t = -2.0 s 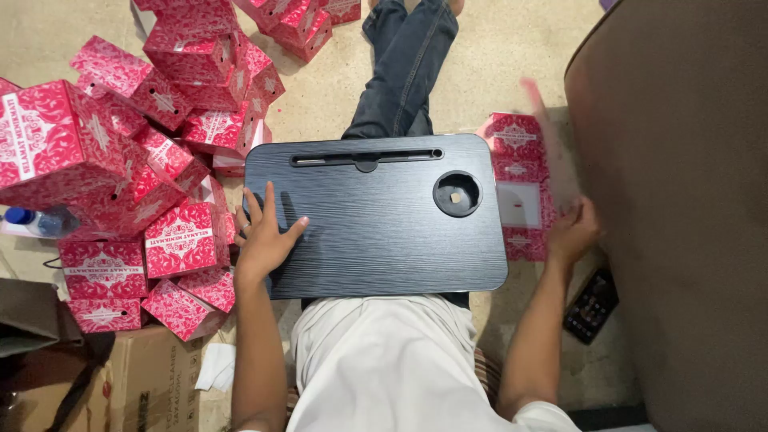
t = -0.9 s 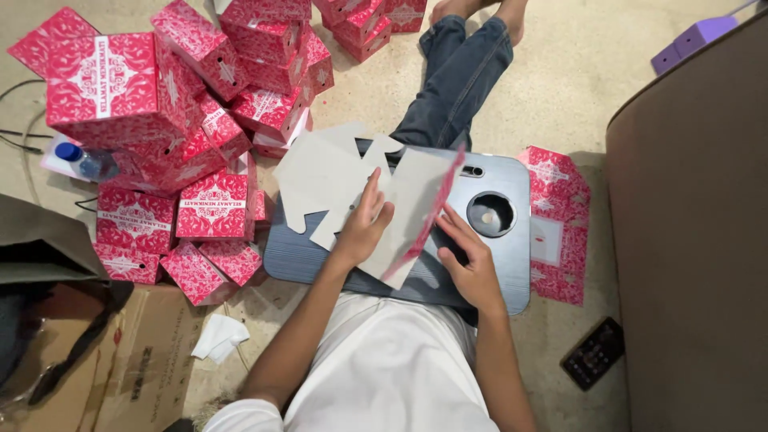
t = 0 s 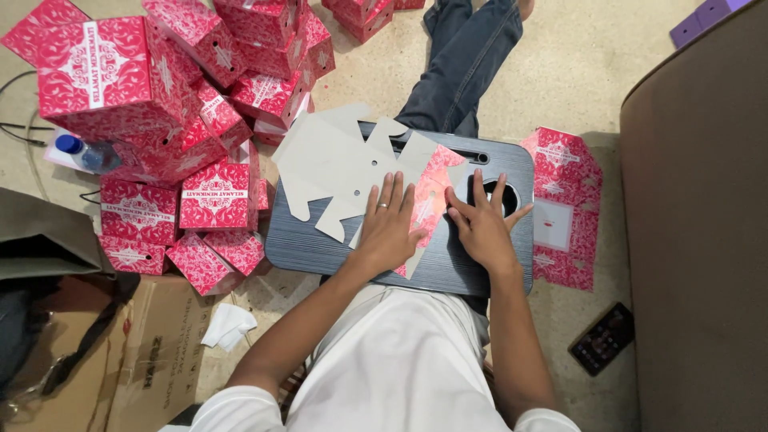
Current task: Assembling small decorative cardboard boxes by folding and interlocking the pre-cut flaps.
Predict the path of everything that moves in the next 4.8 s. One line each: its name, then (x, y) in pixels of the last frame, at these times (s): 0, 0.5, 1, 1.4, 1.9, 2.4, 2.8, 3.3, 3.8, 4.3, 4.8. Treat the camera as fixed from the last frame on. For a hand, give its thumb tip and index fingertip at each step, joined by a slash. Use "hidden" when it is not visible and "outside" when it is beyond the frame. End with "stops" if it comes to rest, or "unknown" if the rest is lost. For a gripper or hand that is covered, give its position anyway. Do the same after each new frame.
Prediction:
pink patterned cardboard box blank: (370, 186) (373, 185) (409, 209) (397, 210) (397, 212) (399, 214) (441, 193) (434, 222) (391, 225) (403, 210) (387, 219)
left hand: (427, 234)/(412, 188) (420, 223)/(408, 211) (400, 212)/(410, 217) (398, 212)/(408, 206) (384, 220)/(385, 194) (383, 221)/(383, 192) (403, 229)/(406, 210) (361, 204)/(370, 208) (360, 213)/(371, 198) (437, 253)/(444, 213) (401, 259)/(411, 230)
right hand: (451, 213)/(446, 194) (454, 228)/(455, 208) (419, 251)/(445, 205) (399, 255)/(414, 209) (405, 246)/(409, 217) (436, 205)/(452, 175) (504, 211)/(499, 190) (473, 237)/(477, 213) (421, 257)/(434, 193) (437, 256)/(436, 203) (415, 255)/(420, 208)

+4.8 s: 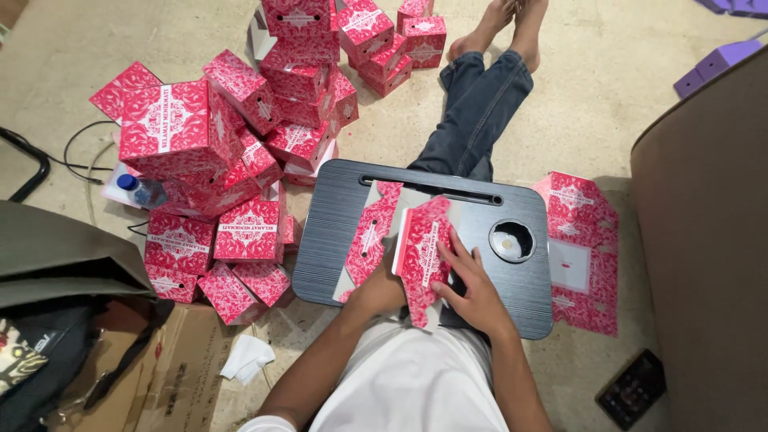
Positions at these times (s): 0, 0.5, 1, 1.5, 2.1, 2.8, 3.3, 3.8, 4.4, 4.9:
pink patterned cardboard box blank: (406, 252) (392, 245) (391, 241) (389, 247) stops
left hand: (419, 291)/(428, 264) (411, 253)/(420, 214) (411, 243)/(396, 196) (386, 249)/(384, 209) (421, 295)/(416, 240) stops
right hand: (432, 287)/(437, 242) (429, 286)/(439, 247) (418, 288)/(426, 245) (422, 291)/(418, 269) (419, 296)/(421, 280) (432, 277)/(439, 275) (437, 261)/(445, 263) (423, 285)/(433, 256) (445, 257)/(449, 232) (428, 287)/(427, 256)

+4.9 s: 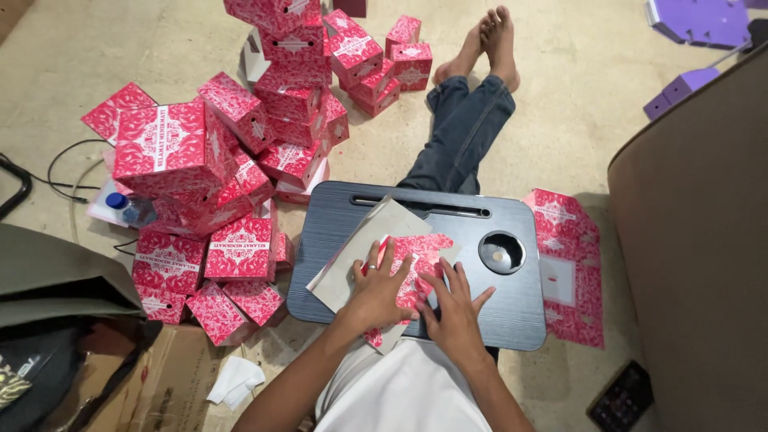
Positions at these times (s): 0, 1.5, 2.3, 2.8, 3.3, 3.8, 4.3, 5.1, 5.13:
left hand: (417, 318)/(410, 256) (422, 324)/(421, 262) (423, 323)/(422, 263) (427, 319)/(422, 258) (424, 316)/(424, 256) (430, 319)/(424, 261) (428, 311)/(410, 238) (396, 271)/(389, 227) (391, 268)/(389, 230)
right hand: (420, 305)/(419, 275) (421, 303)/(433, 272) (423, 303)/(432, 275) (435, 283)/(444, 260) (425, 301)/(430, 270) (450, 276)/(458, 251) (433, 315)/(449, 272) (447, 294)/(462, 266) (447, 296)/(460, 266)

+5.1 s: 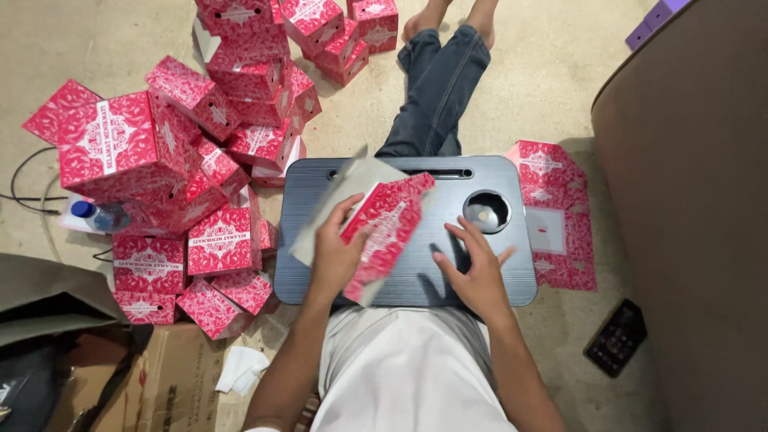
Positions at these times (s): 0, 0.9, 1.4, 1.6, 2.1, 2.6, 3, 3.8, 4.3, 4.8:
pink patterned cardboard box blank: (366, 228) (375, 198) (386, 200) (386, 197) (392, 196) (394, 199) (392, 196) (395, 194) (401, 194) (402, 197)
left hand: (372, 237)/(364, 199) (423, 294)/(417, 247) (409, 271)/(393, 233) (409, 271)/(399, 237) (414, 287)/(403, 232) (420, 296)/(402, 237) (422, 296)/(403, 235) (420, 292)/(404, 238) (418, 300)/(405, 240) (417, 301)/(405, 242)
right hand: (434, 258)/(444, 227) (445, 265)/(437, 230) (421, 295)/(406, 278) (412, 297)/(406, 282) (427, 314)/(395, 293) outside (466, 62)/(452, 63) (424, 254)/(427, 254) (423, 275)/(426, 275) (455, 264)/(464, 246)

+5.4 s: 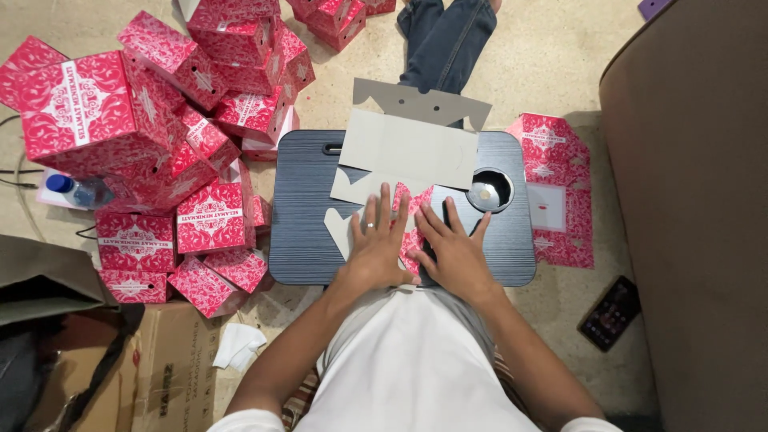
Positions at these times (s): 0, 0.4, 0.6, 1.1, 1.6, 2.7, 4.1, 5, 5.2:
pink patterned cardboard box blank: (406, 174) (404, 172) (406, 173) (407, 179) (404, 187) (389, 202) (375, 199) (376, 187) (372, 189)
left hand: (419, 282)/(404, 195) (415, 285)/(406, 204) (414, 287)/(406, 205) (368, 294)/(396, 209) (356, 297)/(399, 221) (409, 238)/(410, 210) (414, 236)/(399, 229) (376, 239)/(401, 218) (373, 240)/(399, 215)
right hand: (412, 253)/(416, 214) (409, 263)/(420, 193) (407, 262)/(420, 206) (423, 267)/(454, 220) (390, 269)/(398, 216) (397, 279)/(400, 241) (418, 271)/(425, 265) (435, 269)/(426, 246) (449, 255)/(445, 249)

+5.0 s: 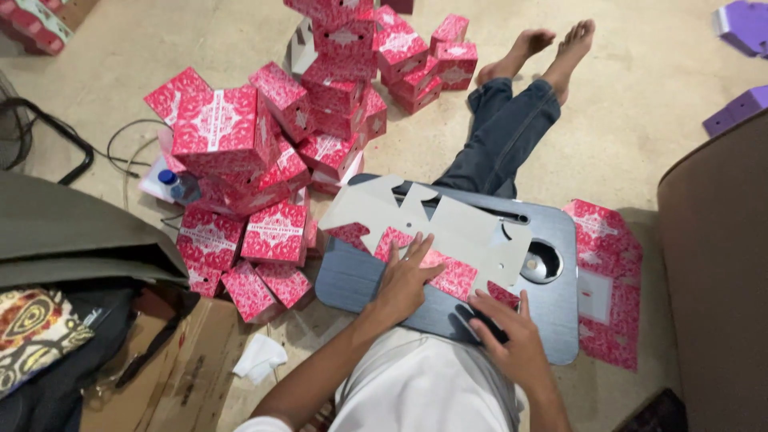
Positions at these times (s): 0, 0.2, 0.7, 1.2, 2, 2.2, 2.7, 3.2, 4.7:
pink patterned cardboard box blank: (430, 236) (426, 238) (431, 238) (446, 224) (457, 230) (456, 230) (456, 230) (461, 230) (472, 228)
left hand: (417, 285)/(446, 270) (415, 285)/(445, 267) (463, 293)/(442, 270) (458, 290)/(435, 242) (427, 293)/(431, 255) (425, 294)/(432, 257) (428, 291)/(433, 258) (413, 281)/(434, 266) (450, 308)/(442, 257)
right hand: (473, 325)/(468, 301) (489, 314)/(487, 307) (479, 310)/(474, 303) (445, 311)/(449, 321) (400, 342)/(430, 342) (402, 338)/(432, 345) (418, 358)/(453, 362) (510, 352)/(521, 361) (452, 336)/(460, 301)

